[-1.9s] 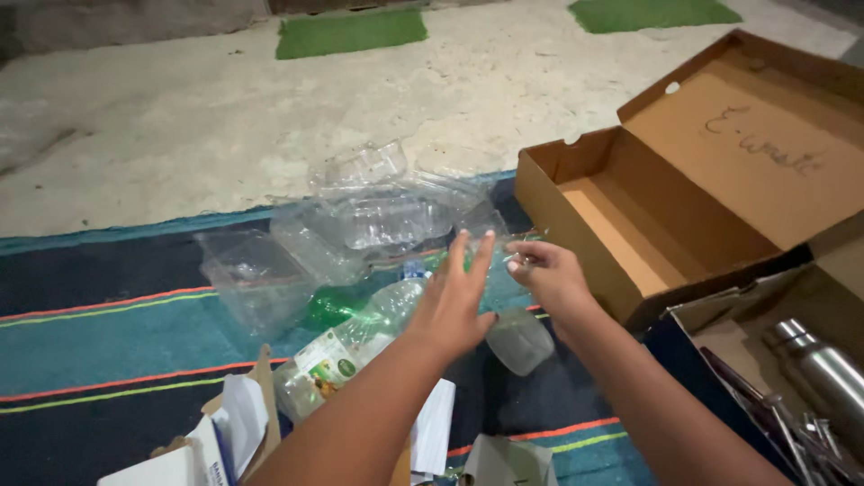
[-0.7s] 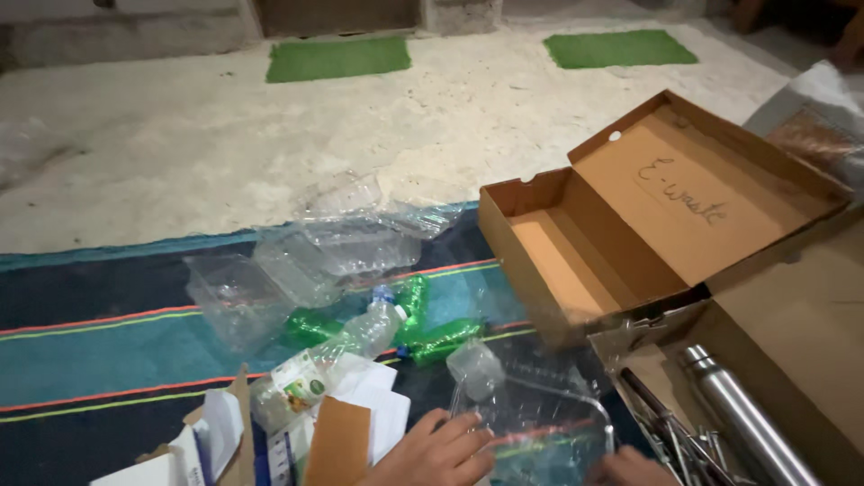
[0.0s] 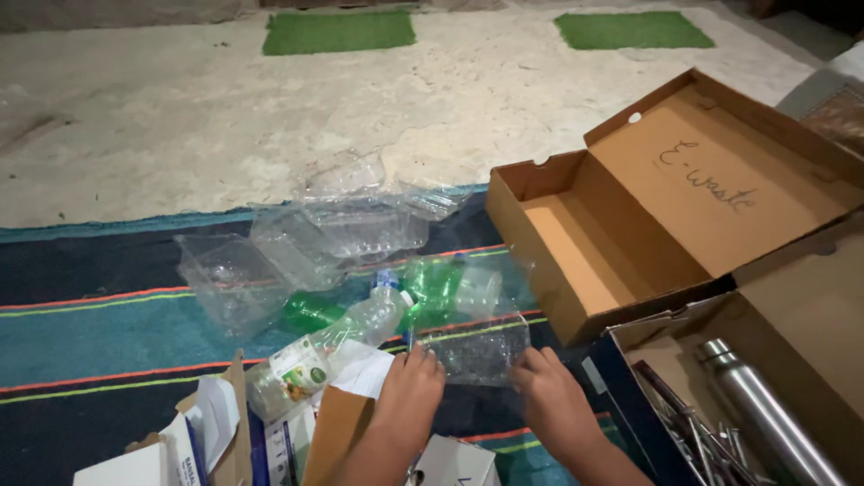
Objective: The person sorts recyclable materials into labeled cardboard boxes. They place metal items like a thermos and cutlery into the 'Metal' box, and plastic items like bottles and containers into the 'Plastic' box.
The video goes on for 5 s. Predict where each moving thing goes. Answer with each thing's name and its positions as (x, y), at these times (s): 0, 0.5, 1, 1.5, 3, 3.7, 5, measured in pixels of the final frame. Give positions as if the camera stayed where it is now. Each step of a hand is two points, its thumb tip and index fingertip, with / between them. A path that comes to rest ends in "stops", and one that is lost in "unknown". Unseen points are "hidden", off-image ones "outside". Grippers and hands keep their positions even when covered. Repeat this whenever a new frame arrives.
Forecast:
clear plastic clamshell container: (371, 229) (371, 229) (371, 229) (374, 230) (479, 347) (467, 354) (430, 361)
left hand: (423, 397)/(435, 365) (445, 409)/(430, 359) (378, 290)/(366, 238) (360, 256)/(353, 238) (440, 409)/(436, 405) (460, 385)/(443, 336) (287, 308)/(295, 243)
right hand: (530, 393)/(514, 382) (509, 377)/(505, 337) (426, 260)/(411, 228) (421, 250)/(409, 227) (534, 408)/(533, 404) (481, 444)/(486, 334) (401, 397)/(401, 286)

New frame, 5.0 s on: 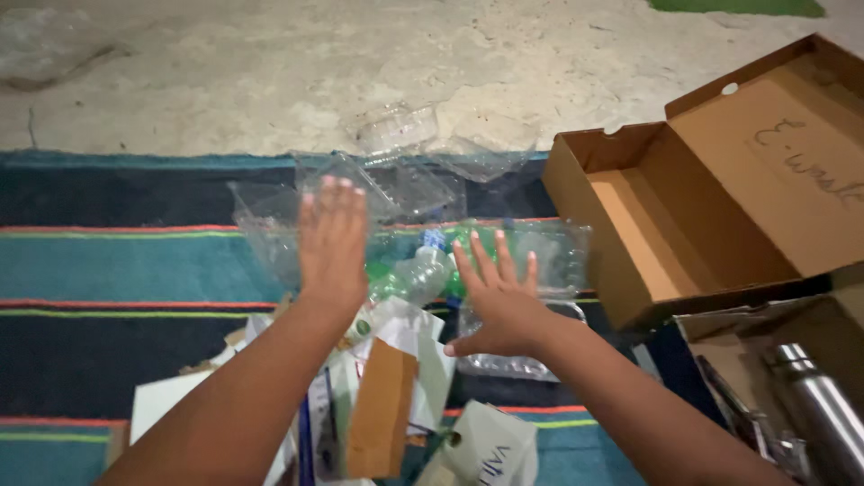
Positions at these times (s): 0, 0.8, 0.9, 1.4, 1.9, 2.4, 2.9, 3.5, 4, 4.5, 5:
clear plastic clamshell container: (389, 193) (447, 212) (473, 232) (537, 306) (534, 299) (533, 295) (535, 296) (535, 296) (535, 296) (535, 296) hidden
clear plastic clamshell container: (273, 227) (273, 227) (273, 227) (273, 227) (273, 227) (273, 227) (273, 227) (292, 231) (282, 145) (469, 229) (539, 295)
left hand: (343, 255)/(356, 190) (459, 299)/(463, 288) (491, 319)/(479, 270) (520, 405)/(493, 299) (534, 379)/(497, 310) (535, 374)/(501, 303) (343, 234)/(338, 195) (270, 264)/(272, 245) (301, 241)/(309, 205) (552, 316)/(542, 278) (492, 319)/(475, 271)
right hand: (451, 358)/(461, 245) (501, 246)/(508, 239) (540, 261)/(542, 255) (603, 332)/(600, 323) (534, 369)/(550, 312) (527, 364)/(539, 307) (440, 302)/(463, 253) (390, 319)/(411, 277) (406, 253)/(413, 254) (544, 247)/(549, 247) (594, 315)/(600, 306)

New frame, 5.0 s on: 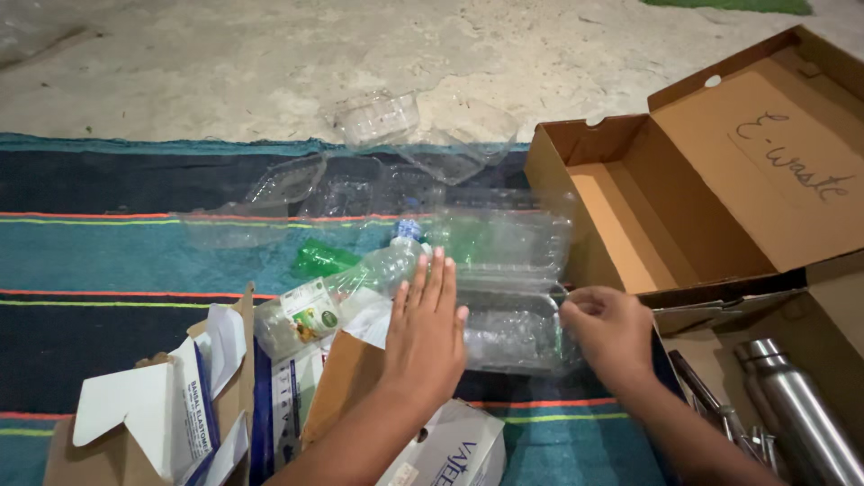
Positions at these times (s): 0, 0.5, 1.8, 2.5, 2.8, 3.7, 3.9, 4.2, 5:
clear plastic clamshell container: (502, 286) (498, 281) (455, 296) (455, 296) (455, 296) hidden hidden hidden hidden
clear plastic clamshell container: (257, 207) (257, 207) (264, 209) (369, 179) (502, 248) (498, 286) (498, 284) (496, 281) (504, 295)
left hand: (460, 310)/(445, 261) (484, 331)/(463, 284) (245, 233)/(250, 233) (407, 279)/(414, 272) (429, 335)/(447, 307) (501, 341)/(471, 280) (492, 347)/(466, 290) (489, 346)/(463, 289) (389, 243)/(372, 184)
right hand: (565, 308)/(571, 299) (516, 334)/(538, 292) (318, 248)/(344, 215) (444, 229)/(450, 229) (570, 297)/(571, 287) (514, 339)/(525, 287) (514, 347)/(525, 294) (514, 348)/(517, 306) (456, 254)/(461, 249)

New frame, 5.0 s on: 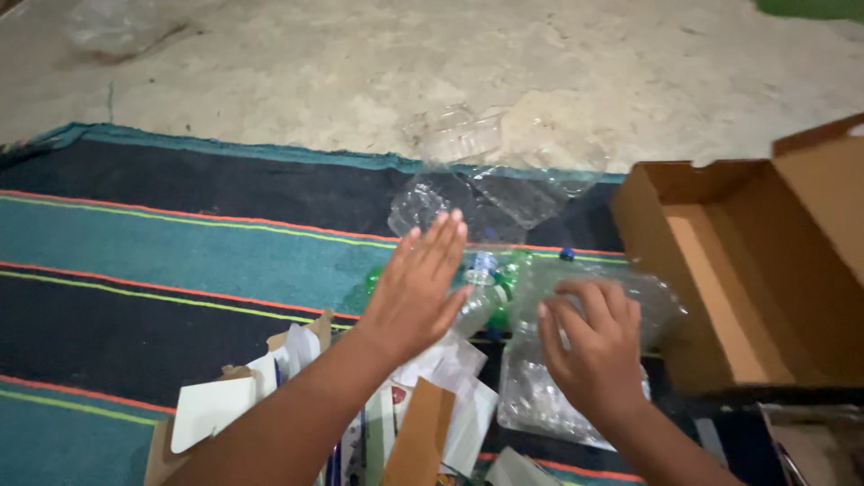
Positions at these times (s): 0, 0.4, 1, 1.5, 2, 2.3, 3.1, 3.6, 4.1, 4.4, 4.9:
clear plastic clamshell container: (452, 209) (452, 209) (433, 201) (419, 195) (595, 309) (592, 338) (572, 345) (566, 342) (577, 360) stops
left hand: (469, 288)/(459, 226) (401, 211)/(382, 190) (368, 224)/(368, 230) (392, 267)/(358, 271) (509, 345)/(488, 308) (539, 372)/(523, 331) (510, 380)/(494, 349) (499, 374)/(489, 349) (520, 388)/(496, 354) (506, 315)/(484, 277) (459, 216)/(452, 165)
right hand: (543, 313)/(549, 308) (458, 236)/(463, 236) (420, 218)/(429, 256) (454, 254)/(448, 265) (663, 379)/(658, 384) (673, 397)/(686, 373) (636, 405)/(647, 370) (622, 395)/(638, 368) (644, 382)/(674, 405) (641, 308)/(659, 304) (584, 204)/(589, 188)

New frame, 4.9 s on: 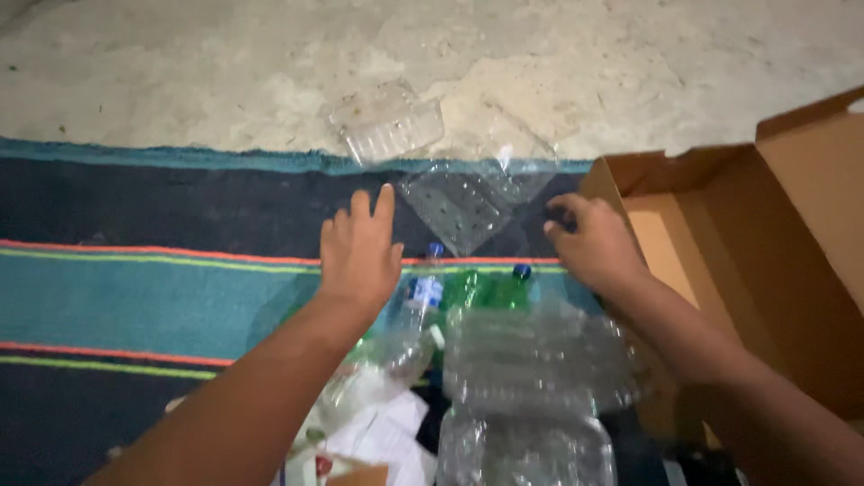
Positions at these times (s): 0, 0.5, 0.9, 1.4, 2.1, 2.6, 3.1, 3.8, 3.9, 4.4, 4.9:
clear plastic clamshell container: (479, 186) (482, 188) (528, 183) (611, 113) (673, 391) (550, 376) (546, 376) (546, 371) (551, 375) (545, 383) (545, 383)
left hand: (398, 248)/(385, 187) (391, 307)/(383, 224) (394, 307)/(374, 223) (368, 217)/(329, 186) outside/(475, 475) (471, 480)/(464, 484) (468, 468)/(481, 398) (488, 473)/(476, 405) (489, 485)/(474, 413) (383, 324)/(353, 259) (336, 267)/(288, 209)
right hand: (546, 227)/(552, 205) (528, 222)/(536, 186) (579, 173)/(585, 154) (721, 72)/(674, 79) outside outside/(530, 462) outside/(548, 423) (536, 484)/(540, 414) outside/(539, 422) (445, 404)/(439, 359) (371, 222)/(374, 180)

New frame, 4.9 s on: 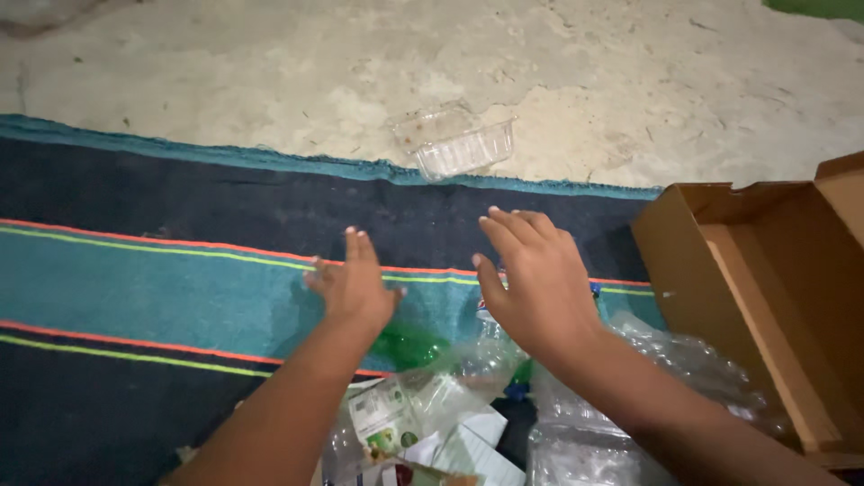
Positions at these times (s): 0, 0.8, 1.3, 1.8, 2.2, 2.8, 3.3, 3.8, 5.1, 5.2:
clear plastic clamshell container: (454, 140) (453, 143) (460, 144) (473, 182) (485, 187) (656, 313) (669, 452) (609, 450) (592, 410) (590, 407)
left hand: (402, 292)/(357, 231) (395, 315)/(365, 290) (389, 315)/(362, 287) (395, 315)/(366, 287) (472, 341)/(386, 247) outside outside outside outside/(552, 441) outside/(550, 442)
right hand: (479, 260)/(484, 220) (480, 203)/(479, 148) (490, 185)/(476, 168) (497, 229)/(478, 216) (529, 271)/(511, 265) outside outside outside outside/(586, 468) outside/(586, 469)

